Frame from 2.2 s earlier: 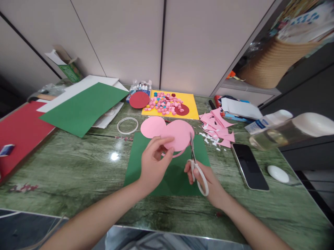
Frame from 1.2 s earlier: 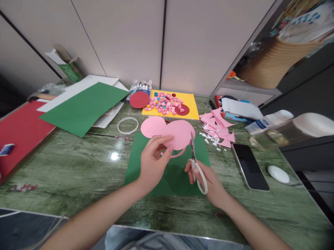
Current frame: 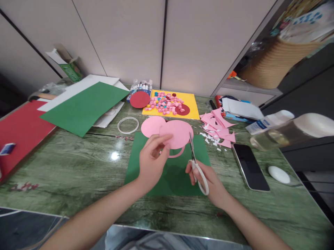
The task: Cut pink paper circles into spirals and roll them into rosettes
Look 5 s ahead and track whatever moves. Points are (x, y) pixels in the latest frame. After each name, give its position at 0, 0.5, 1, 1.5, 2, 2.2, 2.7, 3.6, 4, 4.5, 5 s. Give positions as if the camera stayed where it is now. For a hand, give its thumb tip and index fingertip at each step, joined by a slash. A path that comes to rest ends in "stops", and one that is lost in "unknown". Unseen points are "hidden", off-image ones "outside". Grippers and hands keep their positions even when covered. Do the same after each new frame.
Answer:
pink paper circle with spiral cut: (176, 134) (176, 136) (176, 136) (174, 134) (173, 134) (175, 137) (175, 136) (164, 129) (170, 133) (171, 136) (171, 136)
left hand: (170, 145)/(173, 137) (172, 147)/(172, 136) (172, 147)/(174, 136) (169, 145)/(172, 136) (171, 146)/(170, 133) (173, 148)/(173, 135) (172, 148)/(173, 136) (166, 141)/(162, 132) (171, 145)/(166, 140) (173, 148)/(169, 144) (173, 148)/(168, 144)

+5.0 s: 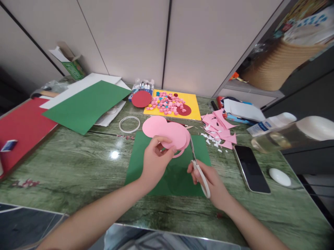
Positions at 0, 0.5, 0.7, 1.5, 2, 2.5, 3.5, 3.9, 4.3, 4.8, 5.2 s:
white-handled scissors: (196, 165) (196, 164) (196, 164) (197, 163) (198, 165) (198, 164) (197, 163) (197, 163) (197, 161) (226, 140) (226, 138)
left hand: (175, 148)/(170, 144) (175, 148)/(170, 144) (174, 148)/(170, 144) (173, 146)/(171, 136) (174, 147)/(173, 136) (174, 147)/(174, 136) (174, 146)/(173, 134) stops
right hand: (193, 169)/(189, 175) (192, 168)/(189, 175) (192, 168)/(190, 175) (193, 168)/(190, 176) (194, 168)/(190, 176) (194, 167)/(190, 175) (193, 167)/(191, 175) (193, 167)/(192, 175) (194, 165)/(193, 174) (233, 136)/(220, 143) (232, 136)/(222, 138)

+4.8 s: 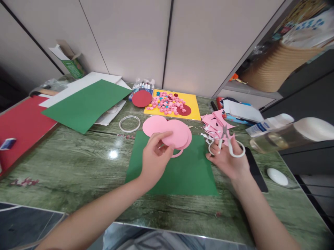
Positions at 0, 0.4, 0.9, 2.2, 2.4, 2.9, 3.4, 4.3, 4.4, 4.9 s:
white-handled scissors: (225, 140) (226, 138) (224, 142) (197, 165) stops
pink paper circle with spiral cut: (175, 133) (174, 133) (171, 132) (175, 139) (176, 139) (175, 137) (175, 136) (177, 138) stops
left hand: (174, 145)/(173, 133) (173, 144)/(172, 133) (170, 141)/(167, 131) (175, 149)/(174, 136) (175, 149)/(174, 137) (173, 146)/(177, 141) (175, 148)/(176, 137) (175, 148)/(179, 141) stops
right hand: (233, 136)/(220, 143) (231, 136)/(222, 138) (229, 140)/(215, 147) (198, 170)/(188, 177) (198, 170)/(188, 177) (195, 169)/(188, 177) stops

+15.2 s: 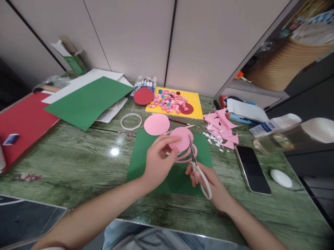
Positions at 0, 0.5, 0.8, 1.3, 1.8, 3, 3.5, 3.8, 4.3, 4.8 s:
left hand: (176, 149)/(181, 140) (176, 147)/(180, 140) (175, 146)/(178, 137) (178, 149)/(181, 140) (175, 146)/(180, 139) (174, 145)/(179, 138) (174, 144)/(176, 134) (176, 146)/(178, 136) (172, 143)/(176, 137) (175, 145)/(176, 135)

